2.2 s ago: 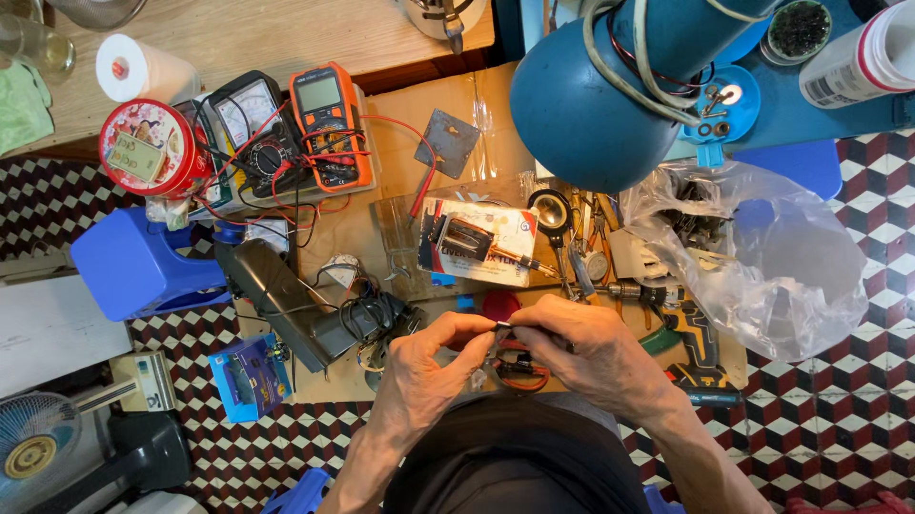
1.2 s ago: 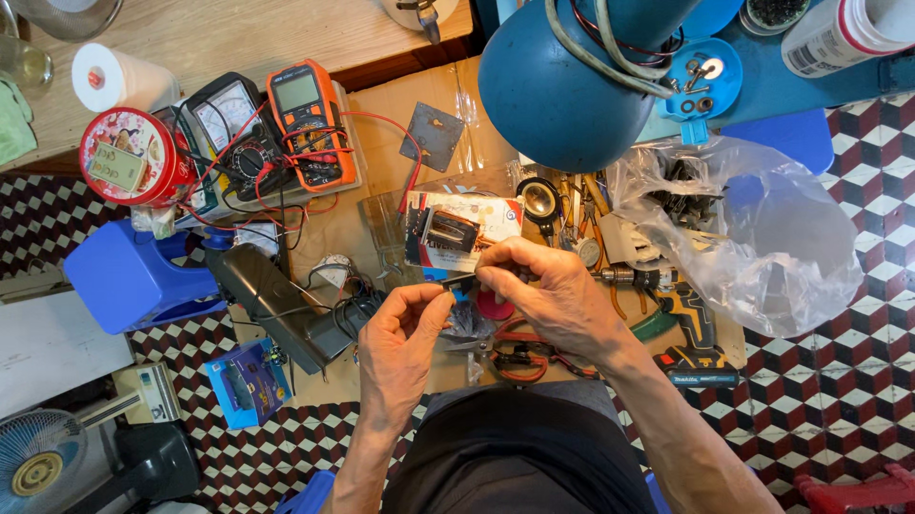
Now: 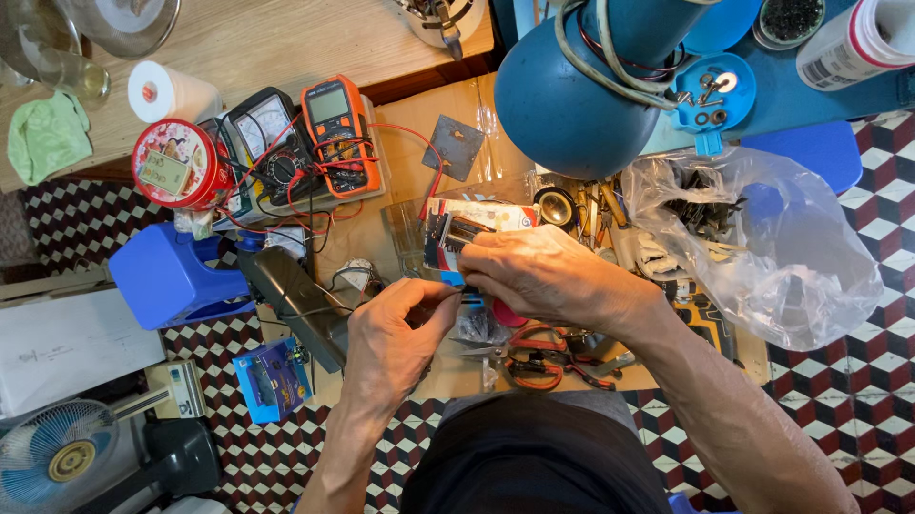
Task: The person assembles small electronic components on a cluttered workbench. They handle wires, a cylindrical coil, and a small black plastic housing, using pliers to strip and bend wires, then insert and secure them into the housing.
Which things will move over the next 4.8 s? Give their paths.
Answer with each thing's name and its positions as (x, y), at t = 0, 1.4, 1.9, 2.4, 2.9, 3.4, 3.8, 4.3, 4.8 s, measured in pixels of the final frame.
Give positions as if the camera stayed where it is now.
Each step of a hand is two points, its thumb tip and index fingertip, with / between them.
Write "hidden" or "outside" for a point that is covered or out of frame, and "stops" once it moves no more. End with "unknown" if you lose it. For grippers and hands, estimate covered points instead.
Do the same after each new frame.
small transformer with copper coil and wires: (463, 233) (463, 235) (462, 237) (465, 236) (481, 230) (483, 219) (477, 218) (469, 230) (469, 230)
left hand: (454, 302)/(449, 290) (435, 250)/(428, 251) (437, 247)/(428, 249) (444, 244)/(432, 247) (457, 234)/(446, 237) (464, 213)/(452, 214) (462, 213)/(451, 212) (525, 264)/(519, 241) (596, 314)/(587, 272)
right hand: (471, 288)/(473, 272) (481, 268)/(478, 217) (481, 269)/(477, 220) (471, 268)/(474, 220) (485, 258)/(487, 215) (492, 246)/(493, 203) (507, 236)/(519, 192) (604, 116)/(667, 79) (645, 125)/(672, 123)

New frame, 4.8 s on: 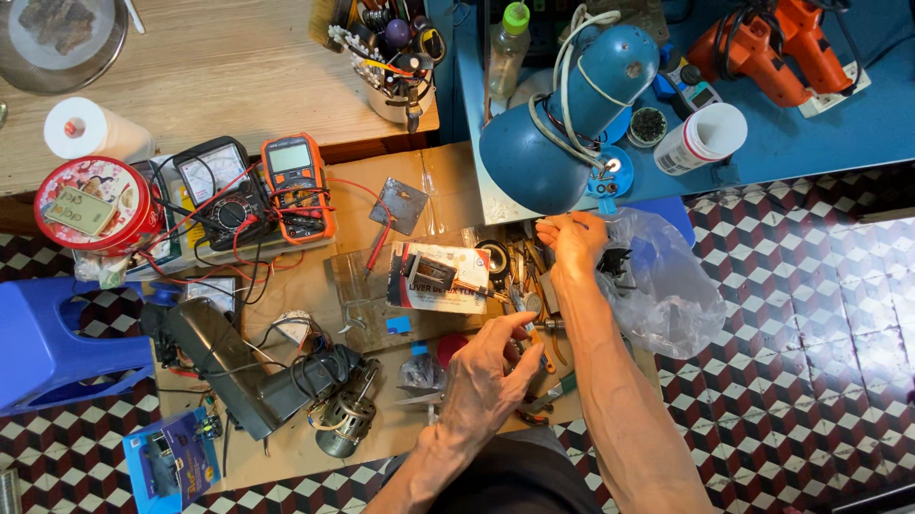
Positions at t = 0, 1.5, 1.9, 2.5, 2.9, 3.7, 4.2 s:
stack of E-shaped metal laminations: hidden (567, 280) (562, 306) (543, 310) (558, 323) (531, 322) (536, 322)
left hand: (538, 349)/(528, 314) (536, 281)/(535, 277) (541, 302)/(545, 294) (531, 301)/(536, 291) (538, 312)/(545, 299) (517, 323)/(518, 311) (524, 327)/(523, 318)
right hand: (553, 206)/(571, 206) (599, 267)/(573, 265) (597, 303)/(592, 287) (594, 321)/(593, 308) (575, 355)/(569, 337) (557, 306)/(546, 296) (590, 269)/(594, 263)

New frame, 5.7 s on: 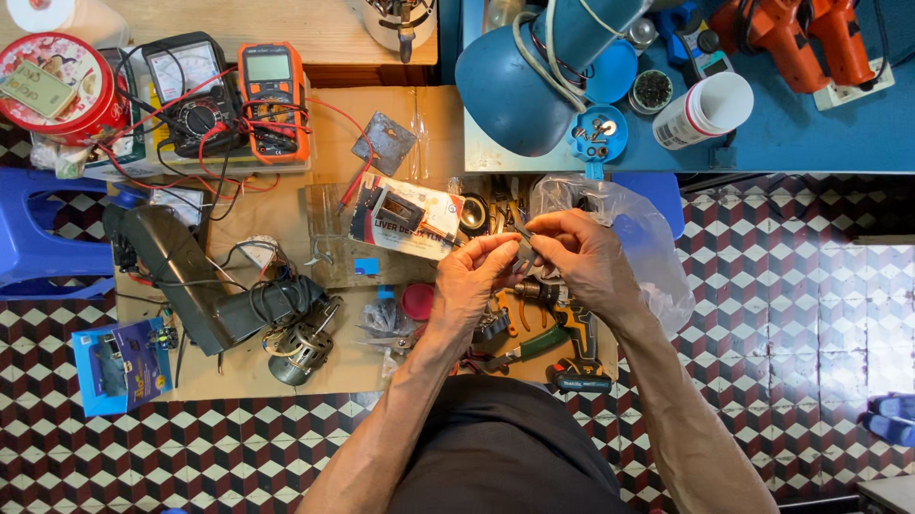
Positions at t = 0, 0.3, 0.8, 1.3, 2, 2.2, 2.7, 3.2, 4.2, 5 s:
stack of E-shaped metal laminations: (523, 243) (521, 237) (529, 218) (532, 221) (526, 223) (525, 224) (518, 212) (521, 210) (527, 175) (531, 182)
left hand: (509, 246)/(517, 237) (514, 245)/(517, 237) (507, 219)/(520, 209) (509, 213)/(526, 212) (511, 217)/(523, 222) (511, 220)/(524, 226) (503, 205)/(517, 211) (491, 195)/(516, 201) (515, 187)/(519, 164) (514, 192)/(521, 166)
right hand: (536, 240)/(531, 230) (529, 236)/(527, 224) (538, 230)/(543, 223) (538, 226)/(539, 216) (533, 230)/(537, 220) (531, 232)/(535, 222) (520, 223)/(526, 212) (514, 215)/(524, 195) (531, 196)/(532, 188) (540, 196)/(536, 189)

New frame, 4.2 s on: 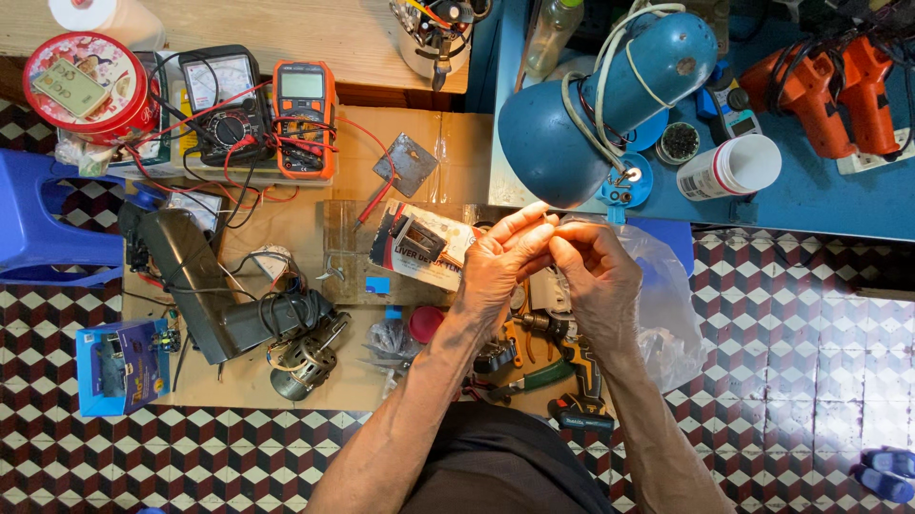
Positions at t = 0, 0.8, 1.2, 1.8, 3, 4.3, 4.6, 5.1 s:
stack of E-shaped metal laminations: (555, 221) (557, 228) (558, 231) (556, 233) (556, 236) (576, 250) (594, 250) (584, 266)
left hand: (541, 232)/(545, 207) (540, 236)/(548, 209) (542, 238)/(549, 211) (544, 240)/(549, 218) (545, 244)/(551, 217) (549, 249)/(543, 214) (538, 226)/(545, 208) (520, 164)/(517, 164)
right hand: (557, 243)/(559, 235) (566, 243)/(562, 236) (568, 246)/(563, 236) (570, 247)/(563, 244) (570, 252)/(563, 244) (602, 241)/(589, 242) (619, 238)/(599, 245) (603, 251)/(586, 255)

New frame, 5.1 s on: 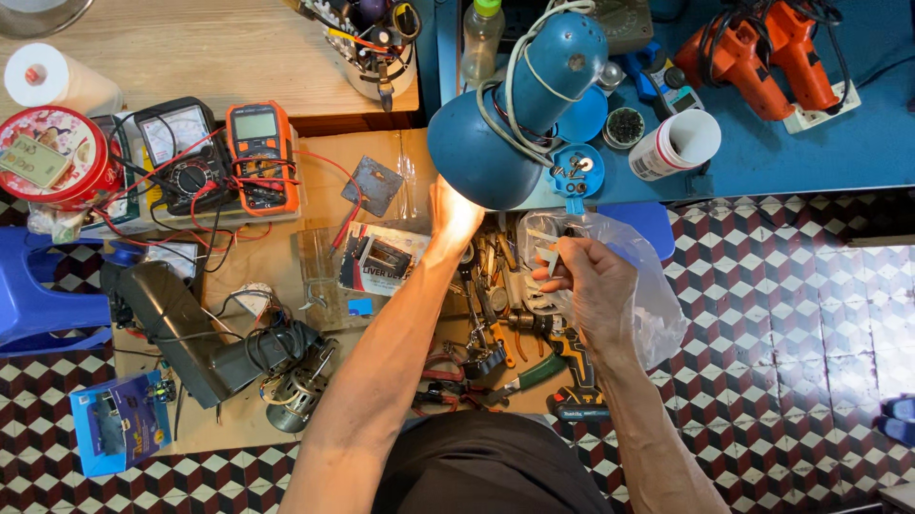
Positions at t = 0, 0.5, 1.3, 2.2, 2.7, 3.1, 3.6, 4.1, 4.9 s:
stack of E-shaped metal laminations: (549, 257) (516, 252) (516, 250) (580, 331) (547, 372) (496, 392) (475, 341) (480, 310) (475, 309)
left hand: (478, 167)/(476, 167) (509, 248)/(512, 223) (513, 252)/(517, 231) (567, 335)/(572, 309) (532, 380)/(535, 365) (481, 404)/(482, 386) (370, 280)/(343, 249) (371, 279)/(351, 225) (375, 257)/(367, 244)
right hand: (564, 240)/(550, 246) (524, 257)/(532, 257) (518, 266)/(520, 255) (589, 356)/(597, 343) (563, 388)/(564, 373) (506, 405)/(510, 390) (491, 357)/(494, 346) (497, 324)/(497, 316) (489, 325)/(490, 317)

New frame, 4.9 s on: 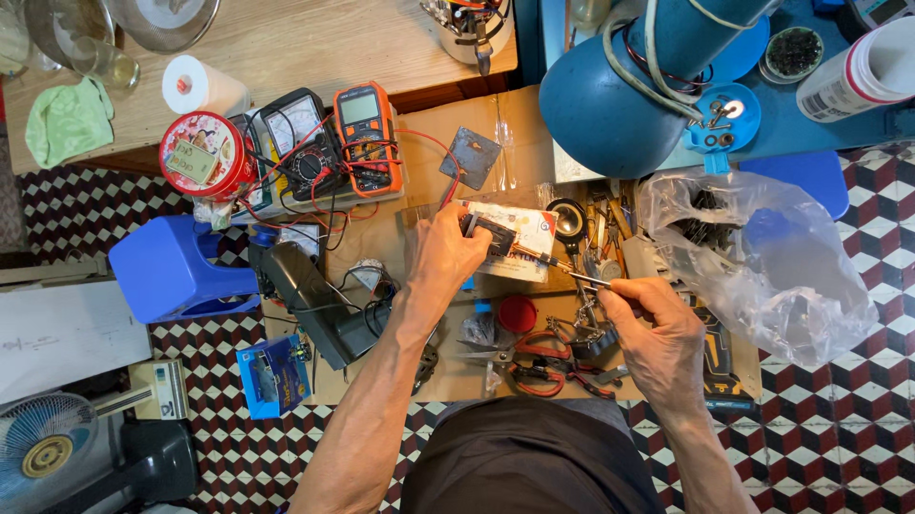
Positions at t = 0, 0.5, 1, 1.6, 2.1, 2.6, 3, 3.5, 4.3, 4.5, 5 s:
small transformer with copper coil and wires: (492, 237) (493, 239) (475, 234) (474, 268) (472, 277) (477, 292) (475, 288) (537, 309) (566, 326) stops
stack of E-shaped metal laminations: (590, 280) (594, 274) (616, 268) (559, 253) (549, 278) (534, 294) (600, 252) (595, 277) (620, 290) stops
left hand: (479, 227)/(470, 214) (474, 228)/(467, 224) (455, 230)/(464, 219) (452, 263)/(485, 252) (452, 271)/(491, 264) (448, 280)/(507, 286) (454, 279)/(510, 277) (521, 298)/(547, 292) (540, 332)/(558, 291) stops
right hand: (608, 297)/(608, 288) (613, 293)/(612, 287) (632, 291)/(629, 283) (575, 270)/(569, 263) (562, 292)/(563, 272) (580, 328)/(550, 296) (612, 271)/(612, 264) (595, 294)/(601, 294) (636, 301)/(634, 294) stops

